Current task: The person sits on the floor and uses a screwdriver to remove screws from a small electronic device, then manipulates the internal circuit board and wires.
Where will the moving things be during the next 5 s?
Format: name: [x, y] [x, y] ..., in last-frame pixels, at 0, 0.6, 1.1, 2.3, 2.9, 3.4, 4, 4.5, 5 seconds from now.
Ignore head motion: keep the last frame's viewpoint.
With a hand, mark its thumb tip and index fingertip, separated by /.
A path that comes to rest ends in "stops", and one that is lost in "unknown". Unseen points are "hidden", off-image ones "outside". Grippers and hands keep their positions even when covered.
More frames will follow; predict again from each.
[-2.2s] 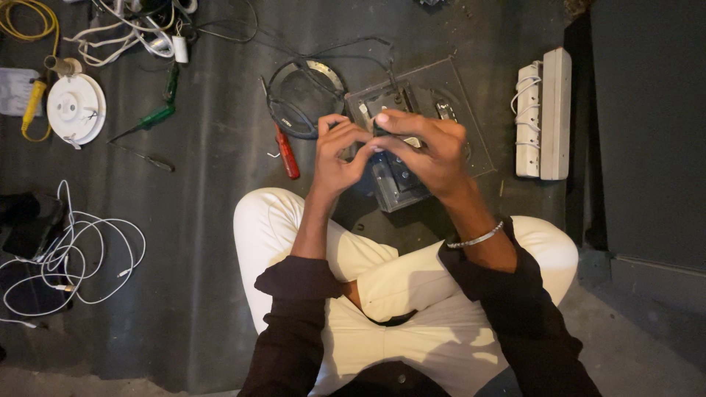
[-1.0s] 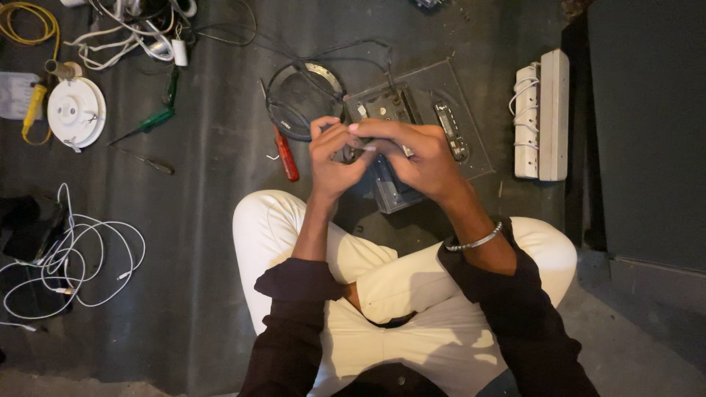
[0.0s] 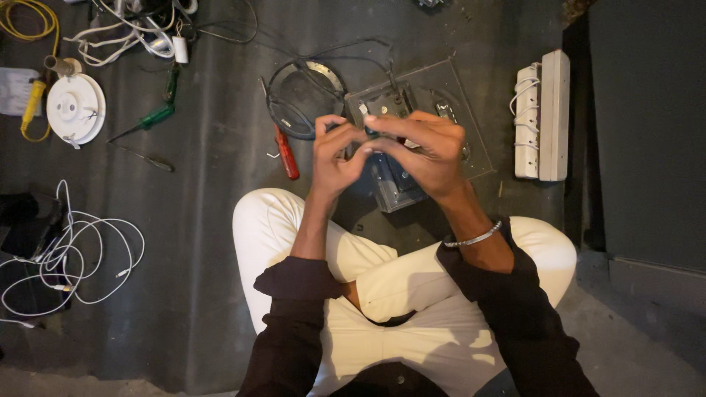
right hand: [369, 146]/[373, 117] [371, 141]/[381, 113] [386, 139]/[381, 120] [382, 136]/[381, 116] [378, 139]/[376, 107] [374, 142]/[372, 111] [384, 142]/[363, 118] [380, 141]/[374, 115] [376, 143]/[370, 119]

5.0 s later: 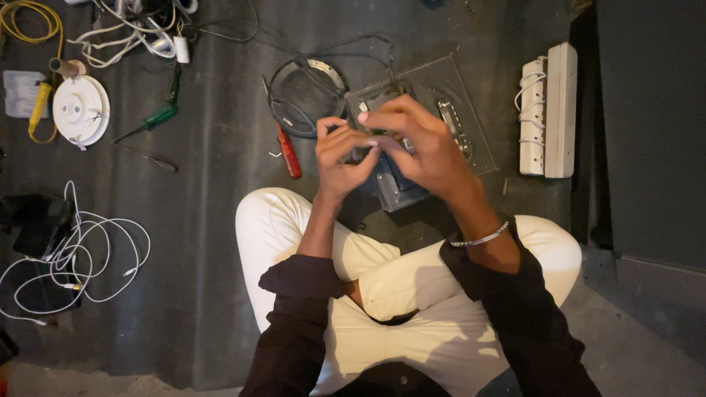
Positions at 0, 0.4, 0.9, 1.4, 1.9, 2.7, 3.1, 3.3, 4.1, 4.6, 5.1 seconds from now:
right hand: [376, 141]/[369, 117] [396, 146]/[370, 124] [377, 142]/[369, 117] [376, 141]/[372, 117] [388, 139]/[369, 125] [375, 144]/[373, 125] [362, 147]/[371, 123] [370, 147]/[369, 124] [377, 139]/[365, 124] [377, 136]/[392, 120] [373, 147]/[363, 126]

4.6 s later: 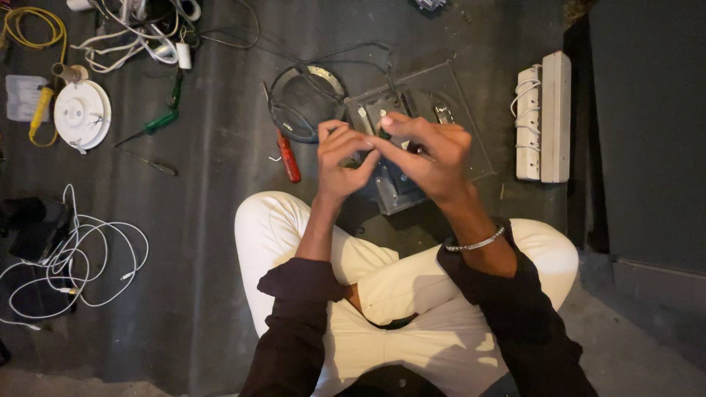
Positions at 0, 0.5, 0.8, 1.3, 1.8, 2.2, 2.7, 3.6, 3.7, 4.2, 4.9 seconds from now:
dark green-handled screwdriver: [382, 131] [369, 140] [369, 138] [368, 135] [371, 135] [372, 137] [374, 135] [379, 130] [377, 130] stops
left hand: [377, 152]/[370, 148] [373, 154]/[369, 148] [376, 150]/[365, 130] [376, 149]/[364, 151] [377, 153]/[370, 149] [377, 150]/[370, 148] stops
right hand: [378, 138]/[392, 123] [374, 149]/[364, 128] [385, 142]/[369, 126] [372, 144]/[374, 127] [369, 144]/[369, 116] [378, 147]/[367, 125] [373, 148]/[376, 124] [392, 135]/[382, 116] [395, 139]/[379, 117] [378, 146]/[379, 125] [383, 146]/[369, 123]

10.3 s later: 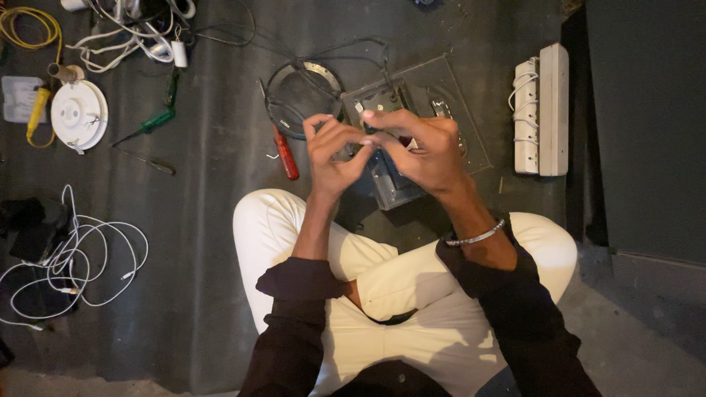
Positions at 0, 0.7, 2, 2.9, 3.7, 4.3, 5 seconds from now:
right hand: [373, 135]/[370, 115] [382, 139]/[364, 125] [382, 132]/[370, 117] [376, 136]/[373, 113] [374, 135]/[372, 109] [385, 132]/[371, 117] [392, 131]/[369, 117]

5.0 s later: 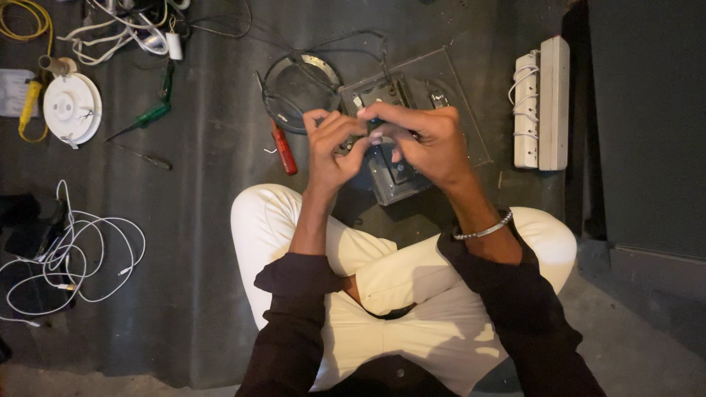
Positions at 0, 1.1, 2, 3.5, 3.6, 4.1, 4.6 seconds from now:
right hand: [392, 125]/[369, 110] [384, 128]/[367, 109] [385, 131]/[367, 108] [381, 131]/[373, 102] [374, 133]/[367, 106] [378, 133]/[363, 109] [378, 138]/[362, 111]

